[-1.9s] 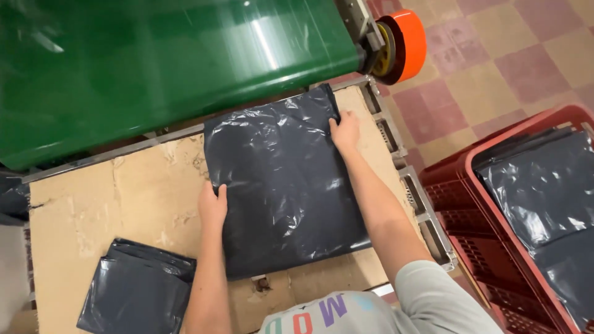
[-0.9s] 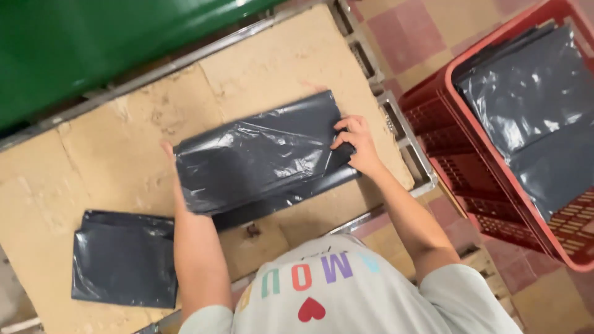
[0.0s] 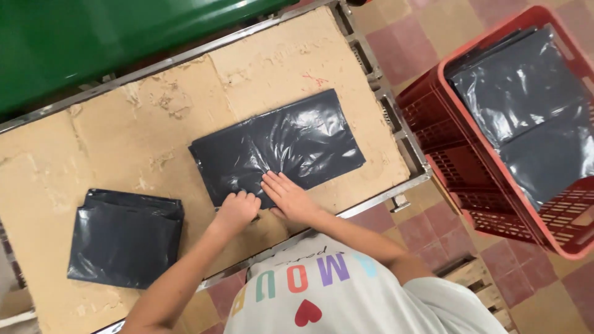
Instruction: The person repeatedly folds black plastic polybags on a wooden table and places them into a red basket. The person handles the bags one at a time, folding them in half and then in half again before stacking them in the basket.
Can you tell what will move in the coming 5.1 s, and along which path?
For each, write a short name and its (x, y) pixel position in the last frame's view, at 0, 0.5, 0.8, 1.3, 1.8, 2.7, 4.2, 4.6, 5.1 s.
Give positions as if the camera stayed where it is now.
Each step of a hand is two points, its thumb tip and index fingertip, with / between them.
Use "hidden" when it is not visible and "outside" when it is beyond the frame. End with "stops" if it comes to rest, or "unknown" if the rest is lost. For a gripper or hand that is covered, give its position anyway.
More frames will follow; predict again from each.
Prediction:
black plastic polybag: (277, 148) (285, 170) (297, 148) (306, 163) (140, 235) (145, 256) (551, 157) (537, 154) (541, 159)
left hand: (253, 206)/(251, 207) (267, 159)/(272, 176) (259, 147)/(251, 157) (279, 174)/(265, 175) (80, 244)/(69, 250) (128, 238)/(111, 229) (509, 191)/(529, 176) (501, 189)/(518, 175) (382, 202)/(383, 192)
right hand: (272, 210)/(260, 183) (305, 203)/(302, 200) (323, 161)/(320, 173) (314, 172)/(321, 170) (170, 236)/(178, 217) (153, 251)/(162, 202) (549, 147)/(593, 112) (530, 145)/(562, 110) (415, 153)/(416, 141)

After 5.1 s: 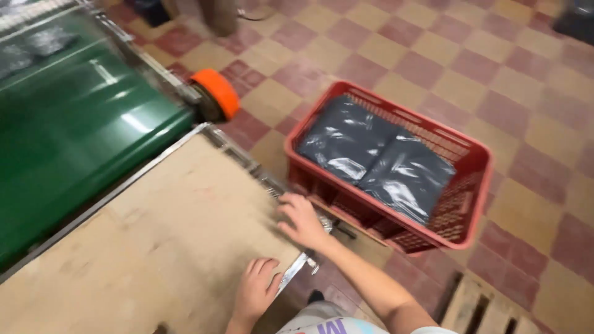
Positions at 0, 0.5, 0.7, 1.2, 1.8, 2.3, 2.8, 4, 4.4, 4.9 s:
black plastic polybag: hidden hidden hidden outside (62, 125) (172, 168) stops
left hand: (280, 275)/(278, 265) outside outside outside outside outside unknown
right hand: (277, 224)/(277, 213) (160, 325)/(154, 311) (159, 304)/(158, 296) (143, 239)/(145, 236) (103, 178)/(122, 187) outside/(119, 330) outside outside/(143, 322) (108, 333)/(124, 298) (29, 282)/(27, 280)

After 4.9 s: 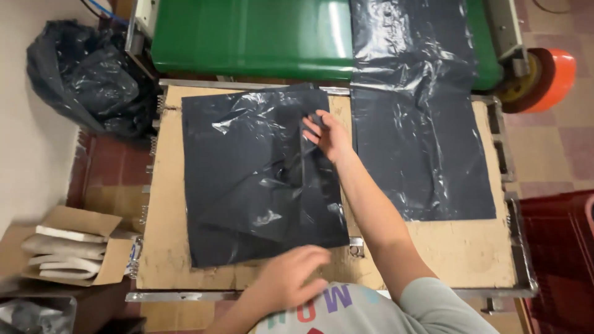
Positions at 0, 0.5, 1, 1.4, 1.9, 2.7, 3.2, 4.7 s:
black plastic polybag: (262, 176) (263, 158) (265, 157) (258, 163) (257, 167) (260, 219) (268, 218) (239, 229)
black plastic polybag: (420, 102) (420, 102) (420, 102) (420, 102) (420, 102) (420, 102) (420, 102) (404, 119)
left hand: (319, 273)/(320, 257) (267, 162)/(248, 145) (265, 166)/(243, 141) (286, 181)/(275, 159) (272, 163)/(270, 159) (203, 193)/(188, 186) (230, 267)/(226, 267) (401, 235)/(411, 206)
right hand: (322, 117)/(318, 112) (301, 126)/(312, 105) (309, 123)/(326, 99) (299, 112)/(311, 98) (293, 111)/(306, 105) (325, 217)/(323, 219) (263, 284)/(252, 247) (465, 192)/(491, 189)

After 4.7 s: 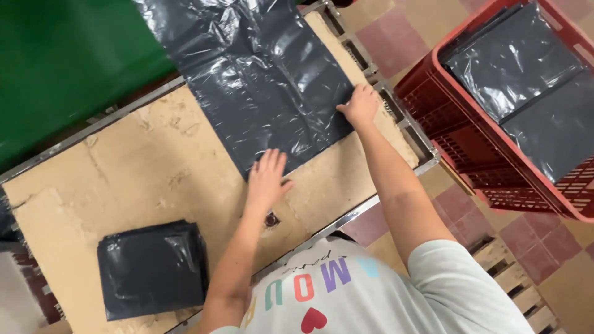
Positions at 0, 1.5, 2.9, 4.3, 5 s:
black plastic polybag: (260, 70) (271, 126) (266, 146) (284, 168) (284, 166)
left hand: (291, 187)/(284, 157) (297, 253)/(299, 258) (188, 139)/(182, 143) (217, 170)/(199, 168) (278, 226)/(259, 202)
right hand: (338, 109)/(357, 93) (345, 176)/(336, 173) (276, 73)/(292, 49) (354, 140)/(343, 137) (302, 145)/(304, 119)

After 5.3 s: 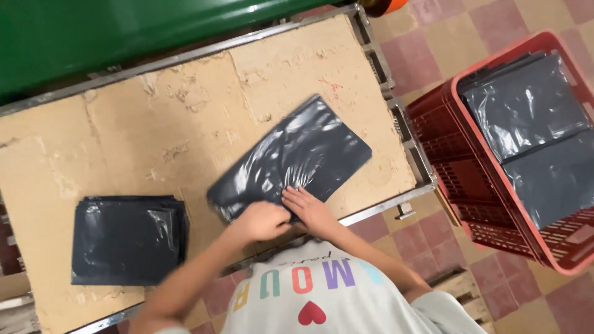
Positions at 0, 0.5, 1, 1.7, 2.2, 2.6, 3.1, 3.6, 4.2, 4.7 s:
black plastic polybag: (291, 162) (317, 156) (321, 164) (130, 240) (136, 244) (219, 255) (544, 197) (561, 182) (553, 175) (551, 172)
left hand: (289, 224)/(280, 221) (276, 145)/(270, 145) (296, 156)/(285, 152) (72, 250)/(63, 257) (107, 228)/(87, 228) (205, 263)/(194, 243) (493, 191)/(494, 170) (525, 164)/(521, 153) (510, 195)/(498, 174) (532, 211)/(570, 185)
right hand: (293, 226)/(284, 202) (345, 177)/(340, 186) (334, 180)/(340, 178) (172, 233)/(176, 225) (164, 244)/(179, 208) (240, 250)/(233, 223) (564, 218)/(565, 218) (587, 198)/outside (578, 187)/outside (556, 185)/(572, 186)

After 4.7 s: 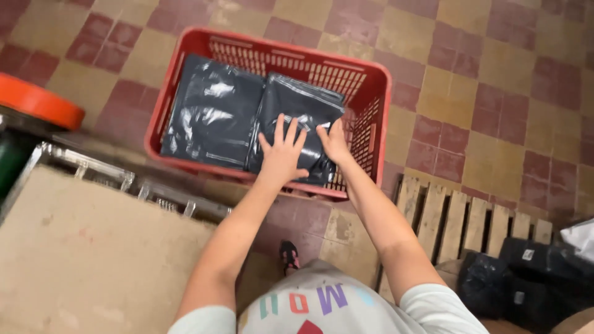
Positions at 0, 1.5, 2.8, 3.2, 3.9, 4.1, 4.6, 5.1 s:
left hand: (305, 178)/(305, 135) outside outside outside outside outside outside outside
right hand: (318, 126)/(333, 112) outside outside outside outside outside outside outside

